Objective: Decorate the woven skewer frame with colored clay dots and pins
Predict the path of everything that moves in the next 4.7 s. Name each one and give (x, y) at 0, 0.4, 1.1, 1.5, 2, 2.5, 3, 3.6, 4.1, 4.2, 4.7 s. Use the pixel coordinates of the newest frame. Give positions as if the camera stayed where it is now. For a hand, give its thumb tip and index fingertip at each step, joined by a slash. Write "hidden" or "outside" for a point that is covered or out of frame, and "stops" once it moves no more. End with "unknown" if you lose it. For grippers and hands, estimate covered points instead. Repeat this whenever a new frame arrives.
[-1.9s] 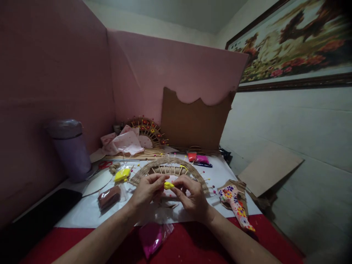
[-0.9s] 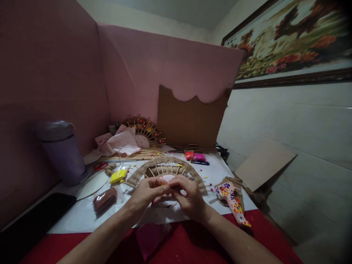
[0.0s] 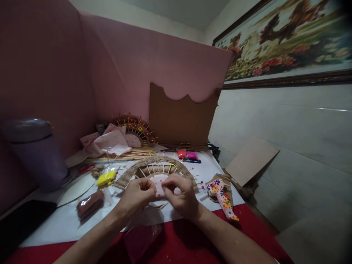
small yellow clay dot: hidden (166, 174) (165, 180) (161, 182) (161, 181) (159, 185) (158, 188) (165, 176) (167, 175) (167, 176) (173, 173)
left hand: (158, 191)/(153, 194) (154, 179)/(157, 175) (157, 180)/(156, 189) (162, 186)/(163, 189) (159, 186)/(159, 179) (161, 185)/(158, 191) (159, 187)/(154, 193) (156, 181)/(156, 182) stops
right hand: (165, 187)/(163, 188) (167, 175)/(165, 174) (167, 174)/(167, 181) (161, 184)/(164, 184) (162, 183)/(162, 181) (162, 187)/(161, 186) (160, 188)/(159, 190) (167, 175)/(166, 178) (169, 175)/(167, 173) (170, 174)/(167, 176) (175, 166)/(172, 174)

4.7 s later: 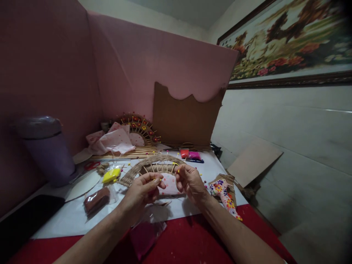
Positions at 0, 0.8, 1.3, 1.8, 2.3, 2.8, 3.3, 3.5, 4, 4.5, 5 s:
small yellow clay dot: (178, 172) (175, 165) hidden hidden hidden hidden hidden hidden hidden hidden hidden
left hand: (163, 179)/(163, 179) (162, 184)/(166, 175) (164, 176)/(162, 185) (166, 178)/(164, 186) (169, 181)/(164, 185) (169, 181)/(164, 190) (168, 182)/(165, 187) (167, 180)/(164, 192) (165, 179)/(163, 184) (165, 180)/(163, 183) (165, 182)/(163, 177)
right hand: (180, 166)/(177, 173) (177, 168)/(177, 170) (201, 147)/(201, 147) (198, 174)/(197, 171) (199, 171)/(196, 170) (196, 173)/(195, 174) (197, 171)/(196, 173) (196, 171)/(196, 174) (196, 174)/(197, 176) (200, 168)/(201, 169) (203, 173)/(203, 169)

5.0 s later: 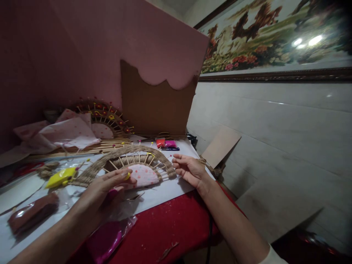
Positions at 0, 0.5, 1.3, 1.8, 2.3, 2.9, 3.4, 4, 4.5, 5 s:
yellow clay lump: (128, 176) (128, 180) (137, 181) (153, 168) (153, 169) (154, 170) (149, 175) (151, 175) stops
left hand: (133, 175)/(132, 171) (132, 173)/(137, 176) (145, 179)/(142, 184) (165, 168)/(162, 170) (163, 167)/(163, 171) (161, 168)/(163, 171) (158, 171)/(162, 168) (158, 176)/(162, 170) (157, 177)/(163, 170) (154, 178)/(162, 166)
right hand: (175, 161)/(176, 157) (172, 172)/(176, 177) (168, 165)/(165, 168) (166, 169)/(170, 179) (166, 172)/(170, 184) (165, 172)/(167, 182) (166, 171)/(168, 177) (166, 171)/(168, 176) (165, 171)/(172, 179) (165, 173)/(169, 178)

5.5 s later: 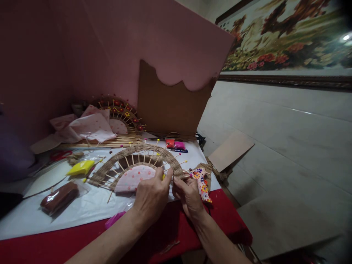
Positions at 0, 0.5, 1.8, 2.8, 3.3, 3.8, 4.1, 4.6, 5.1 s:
left hand: (164, 180)/(170, 169) (162, 181)/(170, 170) (161, 181)/(171, 168) (161, 181)/(171, 169) (161, 181)/(171, 169) (161, 181)/(171, 169) (160, 182)/(171, 169) (159, 175)/(162, 168) (159, 175)/(162, 170)
right hand: (174, 177)/(177, 181) (174, 177)/(178, 182) (173, 178)/(177, 182) (172, 179)/(174, 178) (173, 178)/(175, 179) (173, 178)/(174, 178) (173, 178)/(175, 178) (172, 176)/(177, 181) (177, 186)/(179, 183)

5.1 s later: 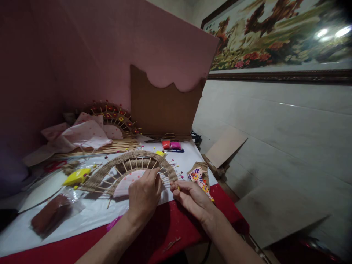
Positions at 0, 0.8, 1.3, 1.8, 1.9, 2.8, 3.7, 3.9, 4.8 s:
yellow clay lump: hidden (168, 196) (169, 194) (170, 192) (171, 192) (167, 187) stops
small yellow clay dot: (178, 188) hidden hidden hidden (174, 168) hidden (170, 169) stops
magenta clay lump: hidden hidden (166, 202) (168, 198) (170, 199) (169, 192) (171, 194) stops
left hand: (157, 176)/(160, 172) (175, 184)/(177, 184) (173, 184)/(177, 187) (173, 186)/(172, 185) (173, 186)/(171, 185) (168, 177)/(169, 179) stops
right hand: (175, 185)/(176, 183) (177, 157)/(177, 161) (175, 167)/(173, 167) (175, 169)/(173, 168) (175, 169)/(173, 167) (174, 169)/(172, 171) (172, 169)/(169, 169) stops

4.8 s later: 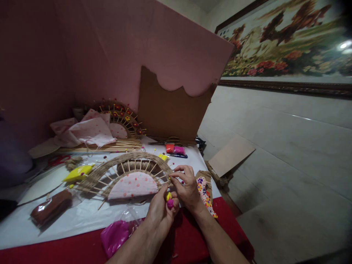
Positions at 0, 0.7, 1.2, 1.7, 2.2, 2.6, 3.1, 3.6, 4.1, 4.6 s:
right hand: (173, 177)/(169, 177) (180, 179)/(169, 177) (184, 177)/(174, 173) (174, 177)/(175, 179) (172, 176)/(174, 179) (173, 175)/(174, 179) (174, 177)/(174, 180) (175, 177)/(174, 179) (176, 176)/(174, 178) (177, 179)/(171, 179)

